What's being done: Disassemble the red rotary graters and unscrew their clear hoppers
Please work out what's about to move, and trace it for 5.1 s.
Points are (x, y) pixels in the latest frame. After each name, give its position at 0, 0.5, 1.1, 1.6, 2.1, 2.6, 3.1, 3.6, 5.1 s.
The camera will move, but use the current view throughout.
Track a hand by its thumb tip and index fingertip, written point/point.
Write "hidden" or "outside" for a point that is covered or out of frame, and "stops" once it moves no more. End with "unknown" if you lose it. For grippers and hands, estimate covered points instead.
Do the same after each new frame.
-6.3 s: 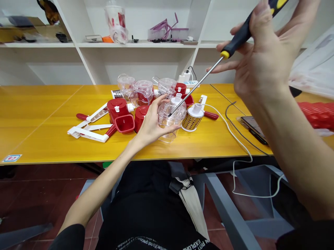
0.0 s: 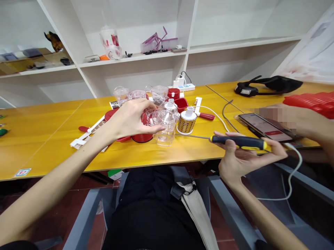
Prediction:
black and yellow screwdriver: (217, 140) (190, 137) (182, 142) stops
small clear plastic lid: (155, 119) (158, 119) (146, 140) (142, 149) (142, 148) stops
left hand: (162, 127)/(155, 113) (165, 127)/(158, 111) (150, 148)/(143, 130) (147, 155)/(138, 141) (148, 154)/(138, 140) (146, 154)/(138, 140) (134, 145)/(137, 139) (136, 143)/(137, 148) (136, 144)/(137, 145)
right hand: (230, 140)/(254, 140) (193, 143)/(195, 136) (170, 152)/(167, 150) (145, 151)/(142, 158) (146, 149)/(143, 155) (145, 149)/(146, 154) (144, 148)/(148, 148) (144, 145)/(147, 146) (147, 146)/(146, 146)

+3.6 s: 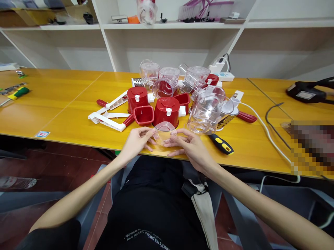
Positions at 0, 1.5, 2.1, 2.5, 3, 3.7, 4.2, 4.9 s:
small clear plastic lid: (164, 133) (164, 134) (162, 132) (158, 129) (153, 123) (149, 113) (145, 110) (147, 106)
left hand: (160, 130)/(158, 135) (159, 130)/(158, 132) (161, 129)/(154, 131) (152, 125)/(150, 128) (147, 119)/(145, 124) (147, 125)/(138, 100) (143, 125)/(132, 104) (147, 124)/(137, 102)
right hand: (170, 134)/(169, 135) (170, 136)/(167, 135) (167, 134)/(164, 133) (163, 132)/(157, 134) (159, 124)/(156, 128) (155, 111)/(157, 119) (151, 107)/(153, 112) (149, 105)/(154, 106)

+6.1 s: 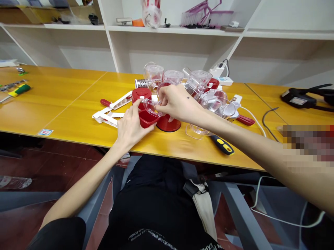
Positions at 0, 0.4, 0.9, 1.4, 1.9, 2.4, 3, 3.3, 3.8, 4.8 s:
small clear plastic lid: (150, 106) (147, 109) (146, 110) (144, 112) (144, 112) (156, 115) (158, 120) (157, 128) (155, 131) (157, 130)
left hand: (153, 123)/(142, 99) (150, 124)/(140, 99) (150, 123)/(141, 101) (149, 123)/(142, 104) (150, 124)/(141, 105) (151, 125)/(140, 104) (153, 133)/(143, 106) (158, 145)/(147, 115) (159, 138)/(154, 117) (163, 136)/(157, 116)

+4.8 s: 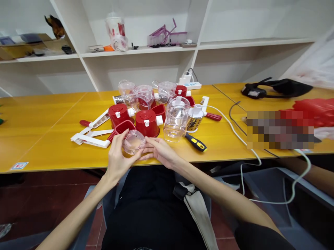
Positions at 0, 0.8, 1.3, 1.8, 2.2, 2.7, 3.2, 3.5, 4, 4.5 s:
right hand: (143, 136)/(136, 144) (141, 139)/(137, 144) (141, 140)/(137, 143) (144, 138)/(139, 141) (143, 140)/(138, 146) (142, 145)/(137, 147) stops

